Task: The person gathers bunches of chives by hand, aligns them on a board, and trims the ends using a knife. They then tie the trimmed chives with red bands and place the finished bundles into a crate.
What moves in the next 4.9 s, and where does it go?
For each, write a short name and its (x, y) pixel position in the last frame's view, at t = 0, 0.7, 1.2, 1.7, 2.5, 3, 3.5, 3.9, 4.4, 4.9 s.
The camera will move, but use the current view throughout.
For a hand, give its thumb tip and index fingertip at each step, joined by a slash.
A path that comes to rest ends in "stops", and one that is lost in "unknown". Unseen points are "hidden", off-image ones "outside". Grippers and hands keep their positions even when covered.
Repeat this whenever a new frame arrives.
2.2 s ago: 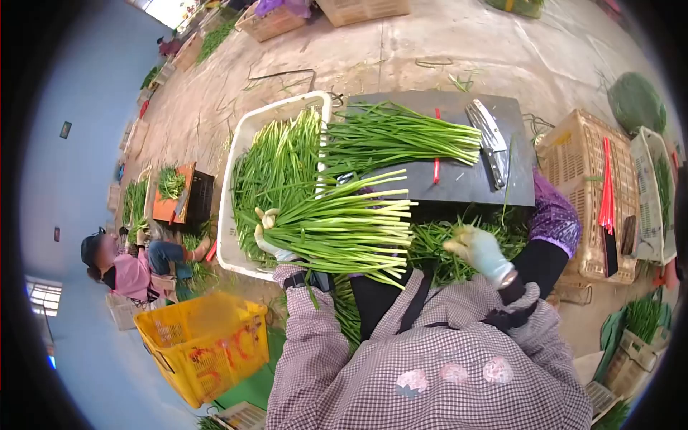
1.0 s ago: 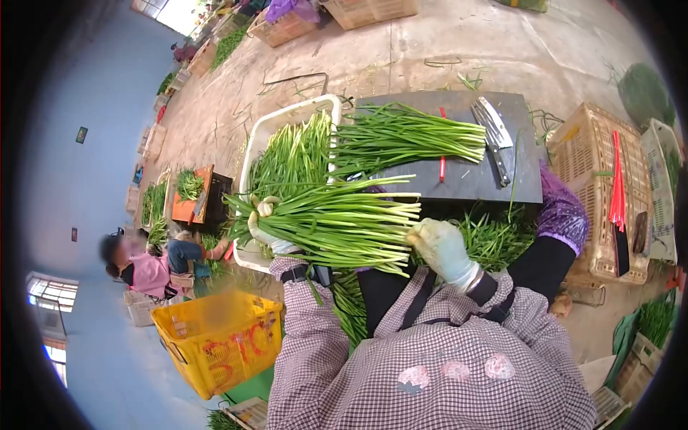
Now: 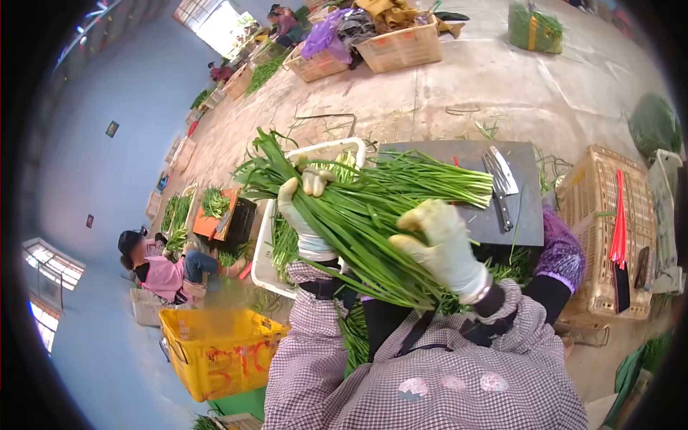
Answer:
bunch of green chives: (353, 228) (352, 242) (350, 254) (350, 255) (341, 254) (348, 255) (350, 255) (346, 257) (353, 259) (358, 263)
left hand: (292, 181)/(302, 155) (292, 209)/(299, 191) (294, 227)/(297, 207) (294, 236)/(294, 218) (293, 231)/(294, 211) (297, 234)/(298, 216) (298, 233)/(300, 218) (299, 229)/(303, 211) (299, 236)/(299, 218) (301, 237)/(302, 219)
right hand: (400, 235)/(411, 220) (423, 218)/(418, 215) (401, 235)/(398, 227) (393, 286)/(395, 281) (395, 241)/(370, 248) (391, 236)/(386, 225) (372, 246)/(373, 240) (372, 258)/(373, 257) (459, 284)/(458, 273) (422, 218)/(424, 216)

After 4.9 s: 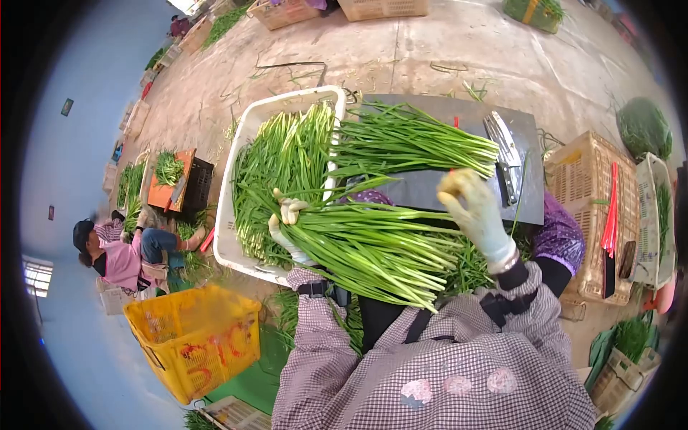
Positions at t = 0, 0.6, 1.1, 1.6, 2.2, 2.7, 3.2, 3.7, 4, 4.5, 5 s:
bunch of green chives: (353, 245) (338, 238) (334, 241) (337, 245) (347, 254) (354, 237) (398, 215) (390, 220) (452, 208) (649, 185) (622, 129)
left hand: (277, 215)/(275, 190) (263, 211)/(267, 180) (263, 213)/(263, 183) (263, 215)/(264, 185) (264, 224)/(263, 200) (262, 183)/(272, 142) (337, 129)/(356, 97) (319, 150)/(336, 117) (293, 152)/(317, 128) (375, 149)/(392, 140) (446, 184)/(461, 183)
right hand: (444, 196)/(447, 193) (370, 180)/(367, 175) (398, 197)/(391, 179) (431, 215)/(427, 211) (533, 279)/(537, 277) (420, 202)/(391, 201) (477, 252)/(438, 261) (461, 295)/(440, 289) (570, 263)/(567, 217) (676, 233)/(677, 210) (653, 207)/(657, 191)

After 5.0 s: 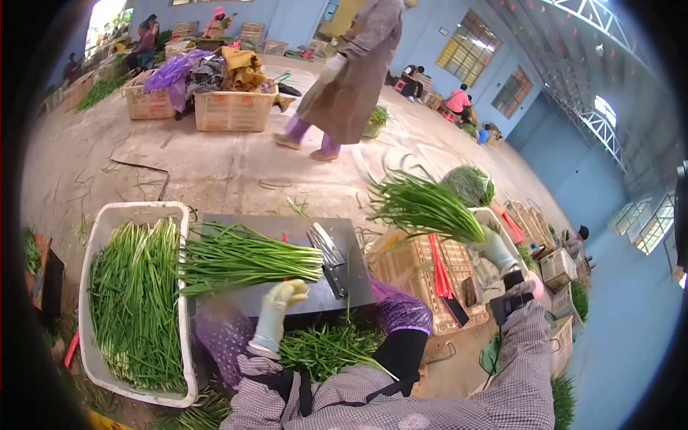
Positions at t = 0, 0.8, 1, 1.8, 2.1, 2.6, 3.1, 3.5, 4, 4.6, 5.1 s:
bunch of green chives: (428, 206) (271, 265) (251, 272) (263, 277) (263, 278) (259, 278) (247, 281) (258, 279) (259, 274) stops
left hand: (290, 287)/(300, 284) (334, 294)/(339, 280) (297, 293)/(309, 278) (289, 301)/(299, 295) (285, 305)/(296, 298) (282, 300)/(293, 286) (277, 297)/(278, 283) (279, 298)/(299, 292) (274, 298)/(298, 291) (296, 303)/(296, 294) (302, 306)/(299, 299)
right hand: (469, 245)/(470, 233) (351, 308)/(344, 278) (336, 316)/(323, 288) (307, 295)/(309, 291) (306, 297)/(312, 293) (319, 291)/(317, 294) (394, 306)/(394, 307) (307, 317)/(312, 307) (315, 298)/(315, 297) (295, 273)/(298, 274) (322, 331)/(322, 336)

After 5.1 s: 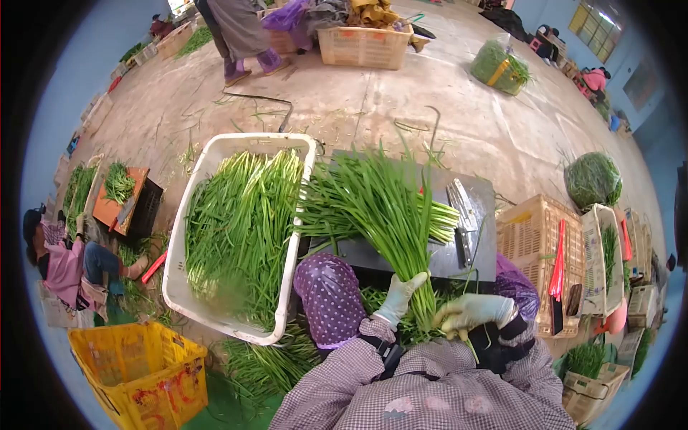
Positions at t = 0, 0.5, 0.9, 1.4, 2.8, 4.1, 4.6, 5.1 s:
bunch of green chives: (396, 231) (411, 225) (416, 221) (420, 214) (420, 219) (375, 238) (375, 224) (383, 195)
left hand: (426, 275)/(424, 265) (433, 281)/(429, 270) (430, 281)/(427, 269) (435, 280)/(432, 268) (435, 281)/(425, 261) (404, 265)/(407, 241) (365, 222)/(379, 203) (425, 215)/(426, 174)
right hand: (442, 316)/(438, 318) (416, 251)/(423, 246) (413, 308)/(410, 298) (426, 209)/(422, 214) (411, 229)/(413, 226) (444, 279)/(446, 258) (445, 266)/(441, 236) (437, 215)/(431, 205)

